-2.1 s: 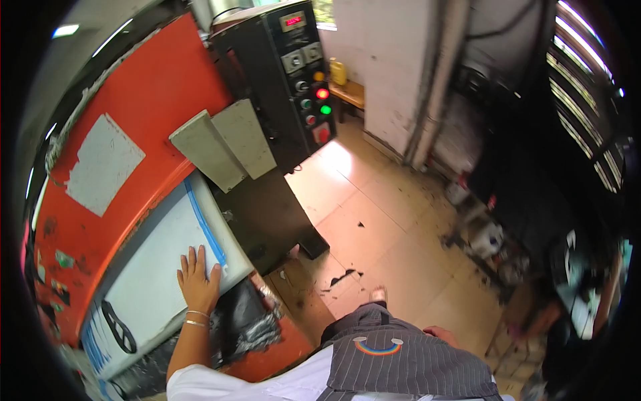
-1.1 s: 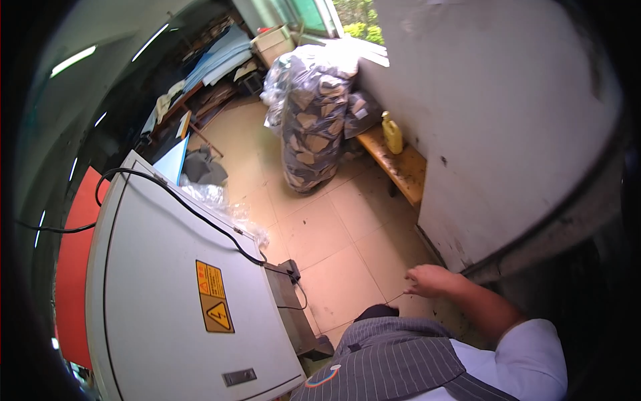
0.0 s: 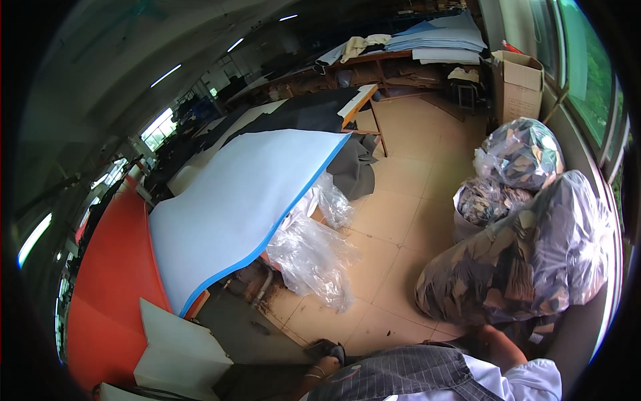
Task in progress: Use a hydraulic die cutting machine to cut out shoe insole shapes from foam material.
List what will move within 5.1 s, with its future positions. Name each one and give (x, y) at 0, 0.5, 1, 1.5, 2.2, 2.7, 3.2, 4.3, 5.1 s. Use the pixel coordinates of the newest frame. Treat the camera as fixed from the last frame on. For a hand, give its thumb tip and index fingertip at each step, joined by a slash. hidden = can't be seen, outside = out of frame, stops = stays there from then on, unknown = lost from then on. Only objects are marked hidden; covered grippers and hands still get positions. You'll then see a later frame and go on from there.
white and blue foam sheet: (235, 200) (246, 182) (254, 145) (183, 193) (192, 214) (203, 176) (220, 133) (266, 94) (266, 94)
black leather hides: (306, 110) (306, 110) (306, 110) (306, 110) (273, 149) (282, 150) (303, 145) (305, 125) (310, 143)
left hand: (341, 368)/(340, 367) (320, 202)/(309, 188) (305, 151)/(303, 154) (140, 213)/(144, 216) (175, 288)/(172, 294) unknown
right hand: (479, 345)/(478, 342) (410, 242)/(411, 243) (416, 220)/(417, 218) (300, 139)/(299, 138) (231, 186)/(225, 183) (249, 106)/(248, 105) (344, 118)/(345, 117) (365, 81)/(373, 82) (370, 85)/(375, 92)

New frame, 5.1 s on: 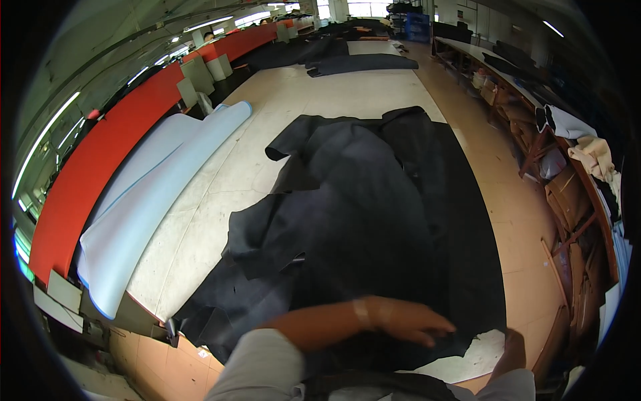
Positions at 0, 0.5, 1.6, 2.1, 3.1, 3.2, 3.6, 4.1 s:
white and blue foam sheet: (150, 195) (150, 195) (150, 195) (150, 195) (150, 195) (150, 195) (120, 212) (114, 238)
black leather hides: (351, 236) (357, 239) (458, 233) (449, 261) (370, 220) stops
left hand: (429, 344)/(455, 329) (212, 274)/(192, 281) (507, 314)/(506, 303) (409, 354)/(404, 337) (109, 319)/(109, 317) (96, 298)/(95, 296) (92, 258)/(100, 260) (133, 320)/(133, 315)
right hand: (503, 309)/(495, 317) (500, 331)/(485, 338) (497, 322)/(483, 337) (512, 298)/(514, 297) (247, 342)/(251, 321) (243, 341)/(245, 320) (243, 332)/(240, 314) (213, 304)/(223, 293)

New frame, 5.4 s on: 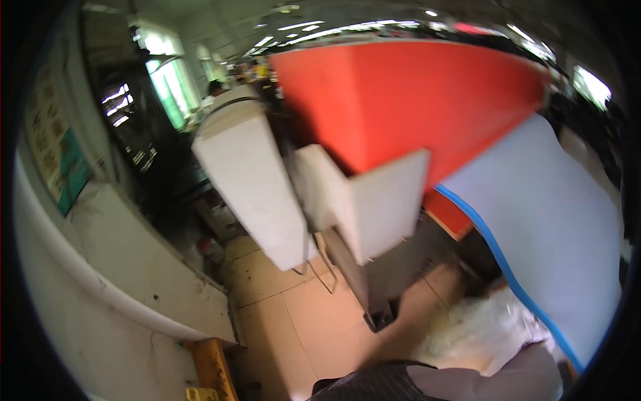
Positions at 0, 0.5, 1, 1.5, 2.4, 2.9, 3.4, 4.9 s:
white and blue foam sheet: (546, 231) (546, 231) (546, 231) (546, 231) (400, 84) (422, 90) (426, 91) (444, 71)
metal insole cutting die: hidden hidden hidden (436, 85) (436, 85) (436, 85) (436, 85) (453, 85)
left hand: (276, 381)/(269, 379) (229, 321)/(230, 322) (182, 173)/(190, 174) (192, 110)/(203, 108) (291, 64)/(295, 66) (351, 44)/(353, 48) (394, 51)/(396, 54) (448, 68)/(453, 70)
right hand: (549, 322)/(537, 323) (249, 291)/(251, 291) (267, 234)/(270, 233) (236, 163)/(239, 164) (364, 99)/(363, 105) (368, 92)/(363, 99) (376, 80)/(372, 78) (440, 66)/(446, 68)

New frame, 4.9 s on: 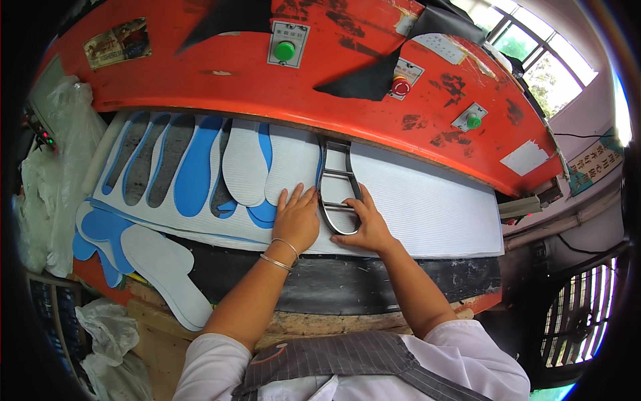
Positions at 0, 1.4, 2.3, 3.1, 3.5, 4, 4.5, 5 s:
metal insole cutting die: (340, 185) hidden (358, 174) (363, 171) (402, 165) (397, 195) (396, 179) (395, 189)
sliding press table with wooden edge: (320, 286) (348, 225) (400, 265) stops
left hand: (312, 213)/(315, 193) (361, 267)/(351, 264) (375, 222)/(371, 215) (377, 216)/(372, 201) (369, 228)/(346, 197) (360, 155)/(361, 140) (354, 152)/(356, 137) (350, 163)/(344, 156)
right hand: (334, 239)/(345, 202) (389, 286)/(392, 259) (377, 201)/(369, 184) (341, 169)/(334, 154) (386, 151)/(387, 146) (412, 175)/(407, 168) (377, 241)/(389, 197) (380, 237)/(395, 190)

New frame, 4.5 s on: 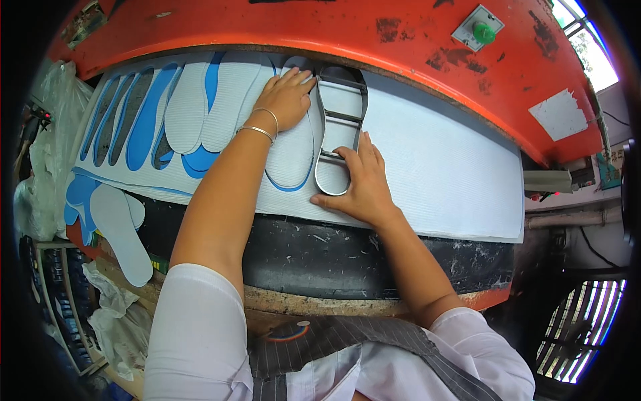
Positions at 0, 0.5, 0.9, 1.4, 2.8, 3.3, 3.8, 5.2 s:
metal insole cutting die: (340, 128) (329, 142) (334, 124) hidden (323, 148) (323, 139) (371, 131) (370, 174)
sliding press table with wooden edge: (306, 261) (306, 261) (306, 261) (281, 190) (314, 266) stops
left hand: (302, 97)/(309, 80) (298, 110)/(297, 102) (178, 27)/(180, 41) (299, 219)/(294, 213) (323, 211)/(318, 208) (319, 203)/(317, 196) (333, 186)/(318, 160) (305, 161)/(307, 144)
right hand: (318, 206)/(338, 151) (319, 201)/(344, 143) (527, 60)/(559, 73) (357, 235)/(367, 204) (331, 207)/(333, 203) (320, 144)/(302, 135) (358, 117)/(354, 113) (385, 204)/(411, 155)

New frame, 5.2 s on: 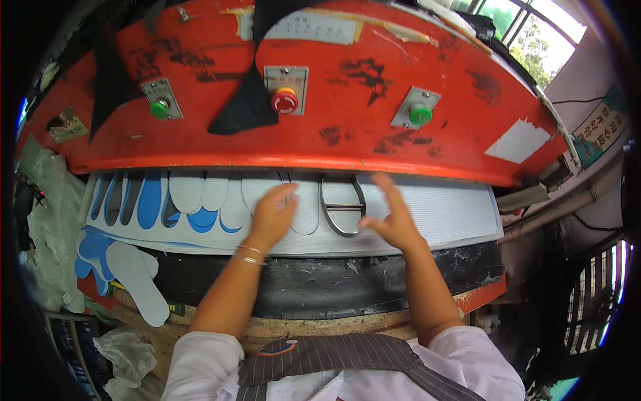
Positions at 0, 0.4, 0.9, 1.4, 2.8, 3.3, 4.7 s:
metal insole cutting die: (343, 200) (343, 200) (343, 200) (343, 200) (350, 223) (402, 218) (408, 218)
sliding press table with wooden edge: (306, 289) (306, 289) (311, 219) (331, 236) (365, 321) stops
left hand: (291, 198)/(292, 186) (134, 93)/(140, 106) (327, 274)/(321, 265) (338, 282)/(325, 277) (356, 266)/(330, 230) (361, 216)/(342, 204) (307, 199)/(304, 188)
right hand: (360, 223)/(374, 179) (422, 65)/(458, 50) (355, 289)/(359, 257) (366, 291)/(368, 272) (335, 209)/(332, 206) (416, 198)/(415, 192) (420, 199)/(439, 161)

